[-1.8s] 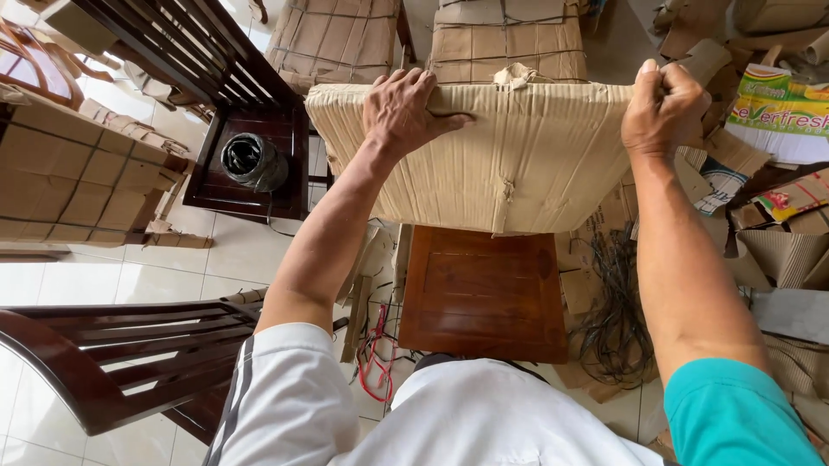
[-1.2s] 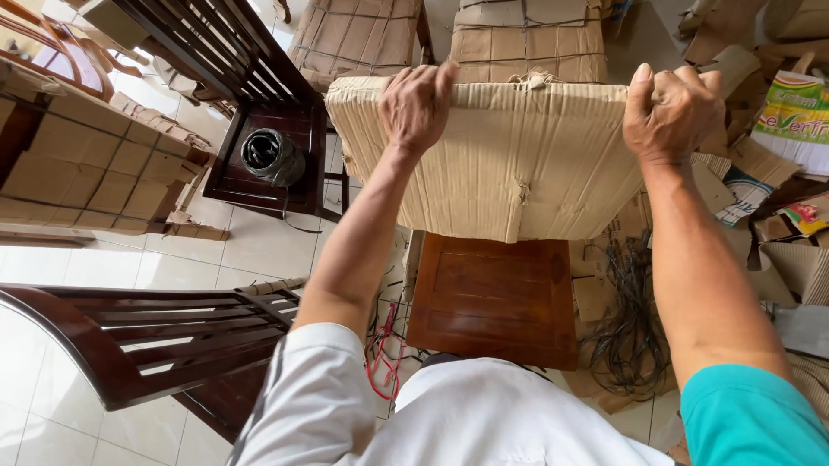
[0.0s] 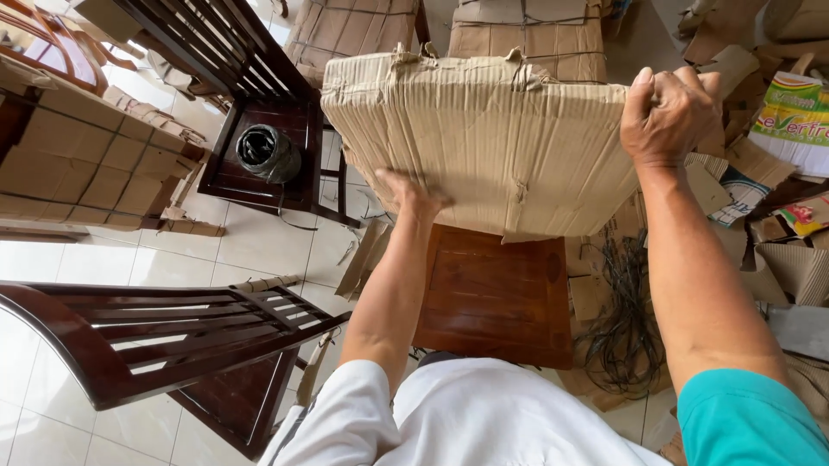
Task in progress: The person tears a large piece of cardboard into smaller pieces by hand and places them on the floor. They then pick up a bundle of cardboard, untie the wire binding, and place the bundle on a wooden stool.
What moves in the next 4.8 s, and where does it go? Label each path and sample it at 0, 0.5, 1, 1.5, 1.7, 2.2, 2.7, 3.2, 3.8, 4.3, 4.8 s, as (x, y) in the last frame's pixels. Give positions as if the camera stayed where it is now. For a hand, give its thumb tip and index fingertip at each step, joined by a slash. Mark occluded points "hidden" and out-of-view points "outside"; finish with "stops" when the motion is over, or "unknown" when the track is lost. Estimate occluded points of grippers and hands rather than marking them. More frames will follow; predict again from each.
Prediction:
large tan cardboard sheet: (490, 145) (493, 137) (496, 136) (501, 133) (502, 126) (499, 125) (504, 122) (514, 139) (519, 142) stops
left hand: (369, 165)/(390, 190) (359, 115)/(364, 112) (374, 101)/(385, 90) (377, 110)/(402, 96) (379, 105)/(408, 103) (410, 98)/(392, 53) (406, 58)/(409, 79) (410, 71)/(416, 69) (402, 74)/(402, 75) (461, 105)/(437, 74) (478, 128)/(449, 86)
right hand: (650, 70)/(650, 106) (652, 70)/(648, 105) (653, 69)/(650, 106) (657, 69)/(650, 106) (657, 66)/(648, 101) (668, 66)/(655, 102) (657, 67)/(650, 104) (652, 72)/(654, 98) (673, 84)/(665, 83) (677, 78)/(662, 80) (682, 59)/(671, 96)

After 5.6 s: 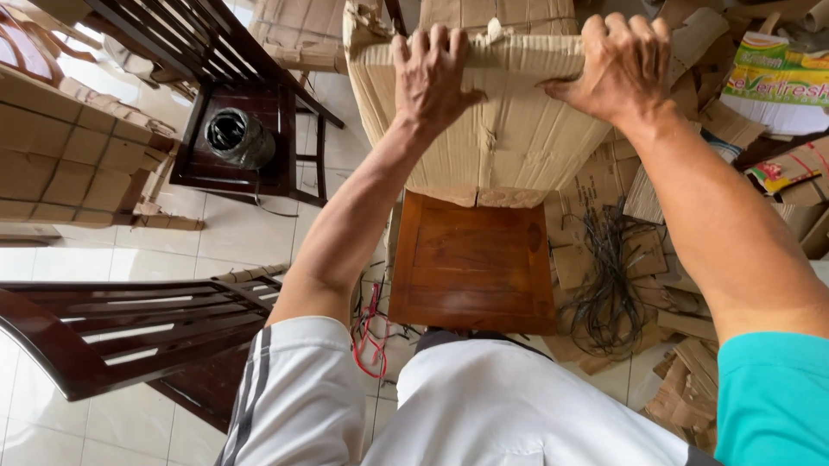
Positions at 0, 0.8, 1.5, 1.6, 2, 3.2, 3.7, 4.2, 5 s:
large tan cardboard sheet: (490, 116) (507, 125) (494, 133) (489, 144) (490, 128) hidden hidden hidden (466, 131)
black plastic tying strap: hidden hidden hidden hidden hidden hidden (616, 296) (647, 324) (575, 253)
left hand: (488, 103)/(460, 35) (495, 101)/(499, 41) (521, 101)/(500, 40) (525, 97)/(497, 35) (522, 94)/(491, 13) unknown
right hand: (532, 88)/(601, 57) (530, 91)/(590, 46) (535, 90)/(592, 47) (528, 90)/(595, 22) (539, 184)/(566, 164) (625, 306)/(634, 297) (619, 305)/(617, 303) (648, 329)/(646, 329) (586, 268)/(580, 257)

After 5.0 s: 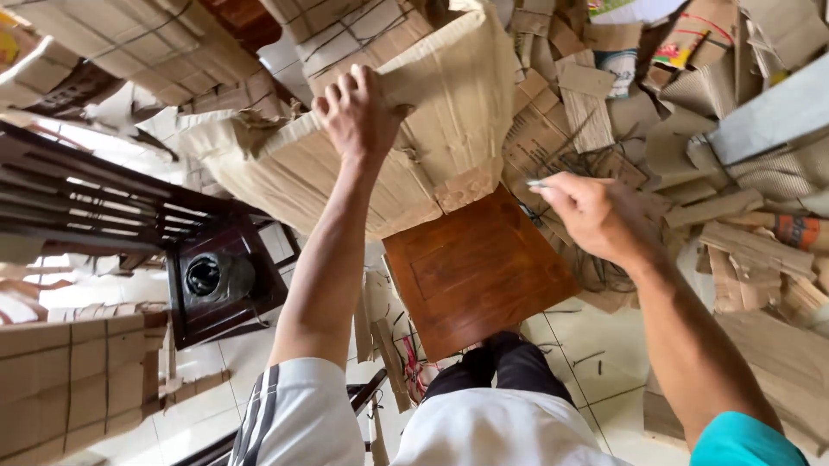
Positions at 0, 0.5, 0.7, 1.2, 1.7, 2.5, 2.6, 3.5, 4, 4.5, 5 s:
large tan cardboard sheet: (402, 149) (407, 145) (405, 148) (404, 150) (383, 178) (380, 169) (371, 168) (343, 164) (370, 130) (377, 129) (377, 129)
black plastic tying strap: (535, 185) (414, 76) (404, 73) (395, 68) (400, 92) (421, 110) (404, 98) (394, 90) (415, 74) (434, 39) (449, 1)
left hand: (411, 107)/(362, 70) (400, 85)/(374, 87) (415, 96)/(372, 85) (379, 73)/(366, 85) (372, 72)/(373, 90) (366, 69)/(372, 94) (370, 70)/(378, 94) (359, 73)/(372, 94) (369, 66)/(374, 80) (382, 35)/(385, 61) outside/(389, 26)
right hand: (550, 190)/(542, 187) (425, 77)/(426, 77) (420, 67)/(420, 69) (421, 48)/(432, 55) (418, 121)/(417, 127) (421, 151)/(415, 154) (391, 136)/(390, 139) (383, 128)/(375, 140) (409, 121)/(407, 125) (479, 67)/(475, 77) (511, 14)/(514, 15)

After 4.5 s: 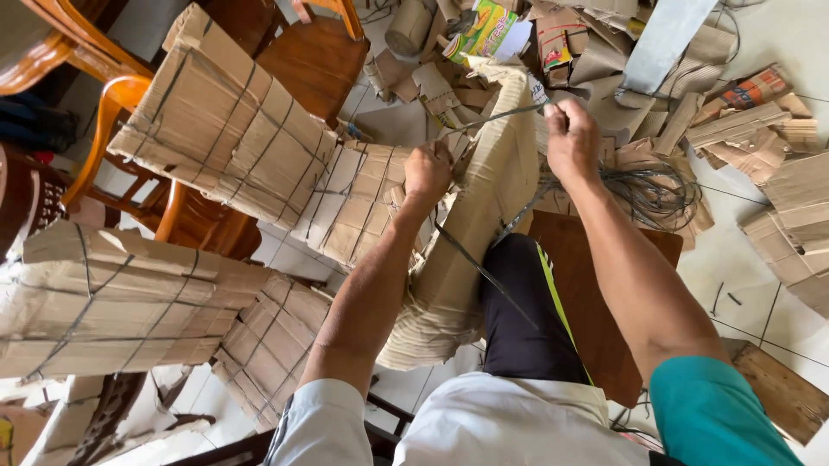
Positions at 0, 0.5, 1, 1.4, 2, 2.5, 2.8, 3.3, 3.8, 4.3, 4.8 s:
large tan cardboard sheet: (473, 214) (473, 214) (473, 214) (473, 214) (473, 214) (473, 214) (473, 214) (473, 214) (473, 214) (473, 222) (471, 234)
black plastic tying strap: (492, 118) (477, 90) (478, 114) (421, 215) (519, 200) (412, 342) (408, 334) (407, 323) (499, 228) (482, 248) (469, 288)
left hand: (445, 144)/(451, 164) (428, 116)/(436, 139) (420, 165)/(422, 181) (403, 237)/(408, 251) (409, 322)/(408, 323) (388, 338)/(396, 356) (388, 348)/(401, 369) (430, 347)/(434, 355) (439, 352)/(399, 312) (457, 315)/(443, 296) (467, 323)/(437, 328)
right hand: (549, 109)/(546, 120) (532, 67)/(530, 68) (535, 103)/(538, 116) (545, 171)/(534, 181) (466, 331)/(464, 335) (428, 335)/(437, 347) (422, 330)/(433, 339) (410, 316)/(397, 322) (413, 310)/(408, 324) (435, 358)/(449, 367) (449, 358)/(462, 372)

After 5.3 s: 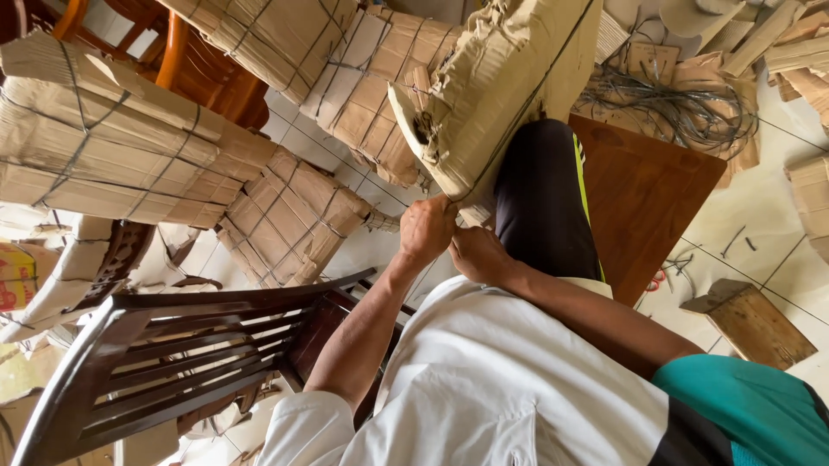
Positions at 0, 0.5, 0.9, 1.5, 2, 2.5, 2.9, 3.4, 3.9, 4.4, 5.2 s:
black plastic tying strap: (474, 186) (469, 229) (484, 224) (466, 238) (435, 260) (468, 202) (452, 250) (462, 222) (474, 220) (467, 210) (479, 199)
left hand: (460, 207)/(448, 223) (463, 204)/(464, 219) (461, 202)/(463, 217) (458, 200)/(462, 216) (455, 196)/(458, 214) (460, 206)/(462, 226) (461, 209)/(462, 229) (468, 206)/(469, 222) (467, 209)/(466, 229) (467, 214)/(461, 229) (469, 213)/(467, 227)
right hand: (457, 242)/(455, 242) (477, 242)/(487, 260) (509, 229)/(517, 249) (428, 293)/(422, 292) (428, 289)/(441, 295) (475, 202)/(472, 214) (464, 224)/(461, 237) (462, 236)/(464, 253) (484, 218)/(481, 223) (487, 189)/(473, 201) (475, 211)/(477, 214)

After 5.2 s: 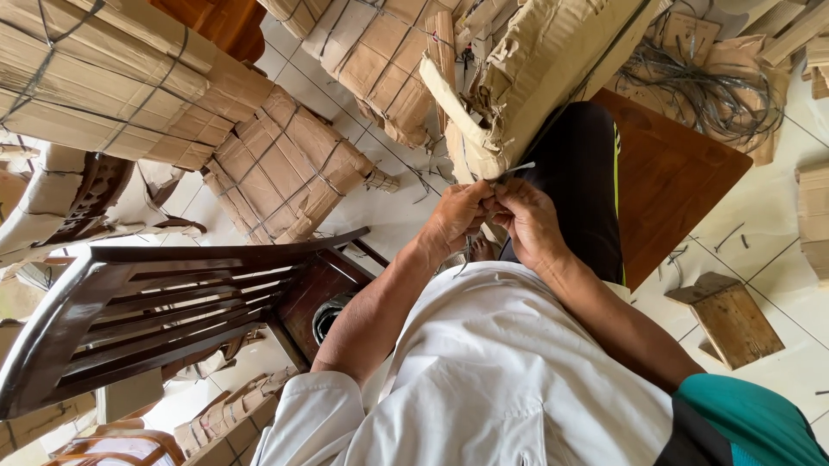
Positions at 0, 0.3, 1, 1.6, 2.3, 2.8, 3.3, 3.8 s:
black plastic tying strap: (505, 176) (505, 181) (502, 185) (504, 197) (495, 177) (482, 173) (487, 169) (504, 173)
left hand: (493, 191)/(489, 205) (496, 192)/(492, 207) (496, 191)/(491, 206) (490, 187)/(487, 203) (473, 172)/(452, 189) (432, 148)/(442, 158) (417, 123)/(422, 152) (464, 103)/(473, 121)
right hand: (497, 188)/(500, 191) (503, 189)/(509, 190) (506, 184)/(509, 185) (563, 175)/(536, 202) (529, 182)/(556, 207) (557, 165)/(555, 203) (553, 125)/(556, 168) (570, 127)/(588, 172)

